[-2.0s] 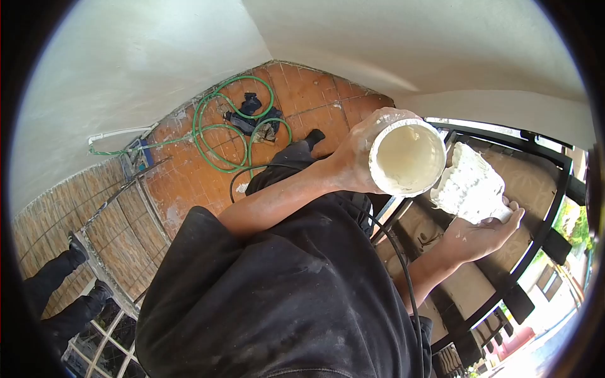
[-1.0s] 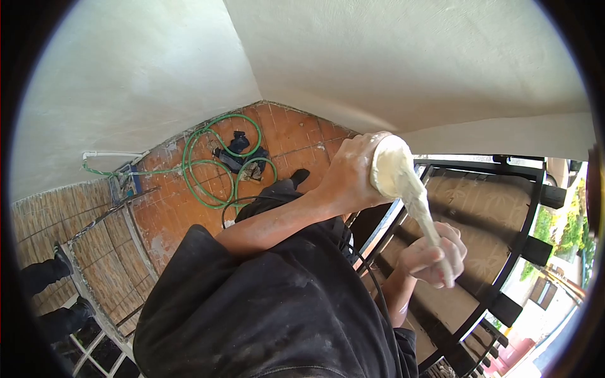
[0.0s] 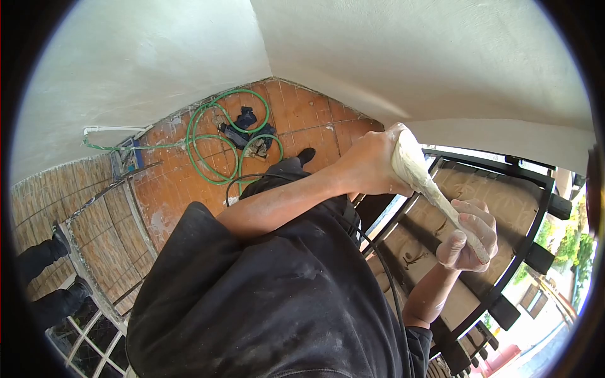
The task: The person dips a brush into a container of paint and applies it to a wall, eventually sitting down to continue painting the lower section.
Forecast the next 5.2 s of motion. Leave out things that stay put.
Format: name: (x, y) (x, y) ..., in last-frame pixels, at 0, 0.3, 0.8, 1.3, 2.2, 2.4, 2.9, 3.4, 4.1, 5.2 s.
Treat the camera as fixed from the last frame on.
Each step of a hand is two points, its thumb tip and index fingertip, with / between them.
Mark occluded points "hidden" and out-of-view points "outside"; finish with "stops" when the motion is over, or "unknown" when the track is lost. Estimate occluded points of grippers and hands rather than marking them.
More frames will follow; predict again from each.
white plastic paint container: (399, 159) (386, 184) (389, 182) (414, 163) (426, 96) (439, 89) hidden (444, 19) (338, 84) (351, 75)
paint-covered wide brush: (430, 189) (433, 193) (447, 194) (456, 182) (461, 117) (470, 110) hidden (525, 86) (529, 59) (571, 93)
left hand: (411, 187)/(408, 146) (408, 199)/(410, 167) (408, 200)/(417, 170) (418, 203)/(435, 143) (436, 135)/(441, 79) (452, 124)/(452, 76) unknown
right hand: (458, 235)/(472, 213) (465, 240)/(479, 215) (485, 235)/(492, 214) (504, 196)/(495, 195) (508, 159)/(496, 176) (513, 154)/(502, 171) (586, 154)/(580, 155) (536, 132)/(525, 130) (503, 64)/(511, 77) (580, 123)/(567, 121)

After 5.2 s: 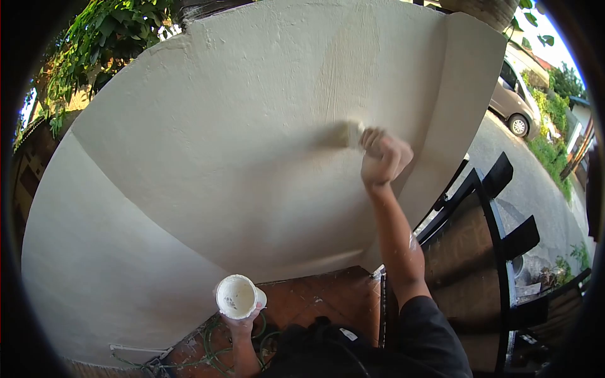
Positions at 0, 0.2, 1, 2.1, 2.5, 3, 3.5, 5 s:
white plastic paint container: (239, 297) (238, 300) (242, 300) (242, 311) (239, 312) (241, 314) (244, 316) (247, 309)
paint-covered wide brush: (354, 136) (400, 13) (381, 3) (346, 126) (335, 160) (327, 188) (321, 208) (345, 200)
left hand: (260, 305)/(230, 287) (259, 309)/(228, 289) (264, 310)/(234, 289) (264, 320)/(231, 299) (260, 319)/(229, 299) (262, 325)/(230, 301) (262, 325)/(232, 301) (266, 320)/(241, 295)
right hand: (386, 140)/(382, 158) (468, 19)/(454, 35) outside outside (351, 176)/(349, 183) (367, 50)/(361, 76) (334, 210)/(333, 219) (351, 219)/(352, 224)

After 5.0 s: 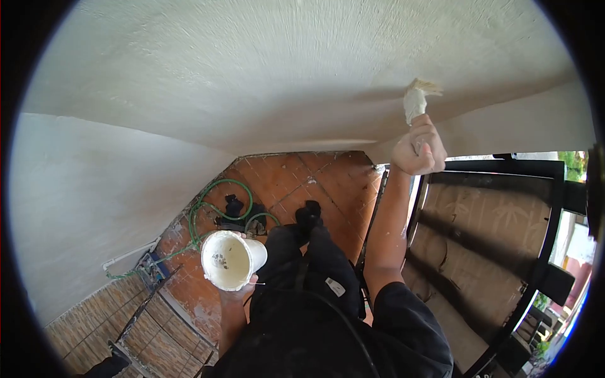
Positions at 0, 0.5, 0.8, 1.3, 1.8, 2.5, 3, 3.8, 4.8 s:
white plastic paint container: (232, 260) (228, 270) (228, 266) (228, 276) (229, 261) (239, 272) (246, 271) (251, 250) (256, 248)
paint-covered wide brush: (416, 104) hidden (412, 60) hidden hidden hidden (445, 72) (390, 109) (396, 80)
left hand: (259, 279)/(222, 233) (264, 293)/(219, 245) (263, 282)/(221, 242) (266, 288)/(217, 257) (260, 279)/(220, 238) (276, 289)/(230, 250) (281, 291)/(239, 250) (278, 268)/(247, 233) (282, 263)/(255, 229)

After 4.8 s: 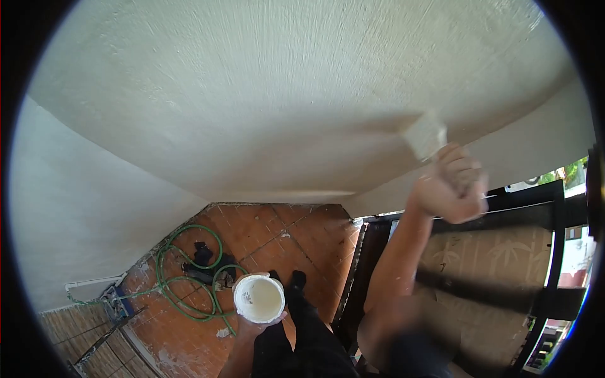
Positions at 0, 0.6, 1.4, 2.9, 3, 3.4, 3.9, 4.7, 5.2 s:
white plastic paint container: (259, 299) (262, 299) (260, 300) (280, 231) stops
paint-covered wide brush: (425, 136) (386, 137) (336, 166) (349, 210) (378, 197) (392, 202) (400, 206) (339, 213) (416, 192)
left hand: (289, 313)/(257, 279) (293, 317)/(260, 276) (292, 324)/(263, 279) (289, 239)/(279, 228) (288, 245)/(280, 233) (287, 242)/(276, 231) stops
right hand: (469, 184)/(456, 192) (437, 206)/(424, 208) (367, 197)/(361, 201) (366, 224)/(361, 224) (405, 215)/(399, 206) (427, 229)/(416, 217) (449, 248)/(432, 238) (350, 220)/(346, 219) (445, 224)/(434, 217)

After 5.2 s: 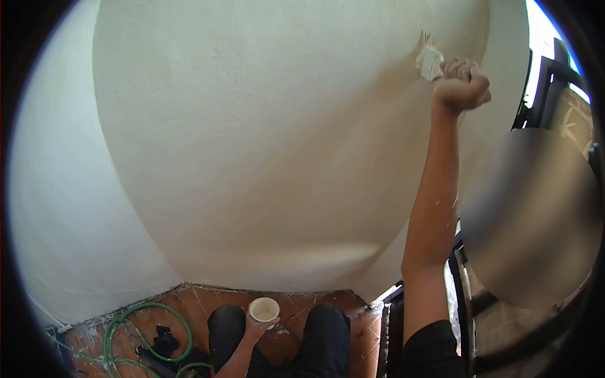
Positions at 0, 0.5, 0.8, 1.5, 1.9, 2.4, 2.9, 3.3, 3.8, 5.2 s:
paint-covered wide brush: (430, 61) (397, 169) (408, 20) (346, 207) outside (351, 175) (410, 112) (360, 204) (375, 213) (358, 163)
left hand: (278, 319)/(264, 304) (276, 317)/(260, 302) (272, 320)/(256, 307) (271, 319)/(255, 306) (273, 321)/(261, 310) (273, 316)/(262, 305) (274, 321)/(265, 310) (273, 329)/(262, 315) stops
right hand: (475, 67)/(467, 85) (437, 153)/(423, 168) (457, 1)/(448, 13) (367, 215)/(361, 226) outside (366, 205)/(360, 212) (452, 121)/(440, 129) (376, 230)/(371, 236) (403, 237)/(394, 236) (333, 207)/(344, 207)

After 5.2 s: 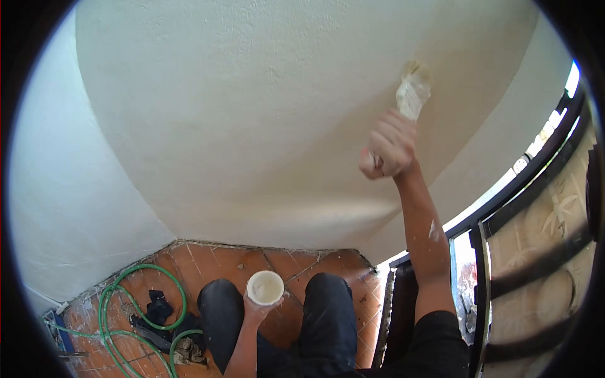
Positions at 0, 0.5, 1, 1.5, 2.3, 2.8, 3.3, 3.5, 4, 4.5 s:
white plastic paint container: (266, 288) (268, 291) (291, 269) (291, 261) (283, 264) (286, 260) (283, 262) (281, 259) (287, 264) (288, 259)
paint-covered wide brush: (412, 94) (358, 187) (434, 63) (359, 196) (372, 179) (394, 183) (374, 193) (348, 226) (390, 173) (385, 192)
left hand: (283, 299)/(264, 281) (284, 302)/(267, 283) (301, 284)/(289, 257) (302, 277)/(291, 252) (295, 281)/(283, 253) (298, 277)/(286, 251) (297, 278)/(284, 251) (296, 277)/(281, 249) (299, 281)/(285, 251) (301, 275)/(287, 247)
right hand: (373, 148)/(388, 149) (336, 229)/(344, 230) (513, 100)/(499, 117) (379, 212)/(371, 222) (392, 213)/(389, 217) (439, 202)/(423, 193) (397, 210)/(392, 220) (382, 217)/(372, 225) (419, 202)/(414, 209) (427, 188)/(415, 195)

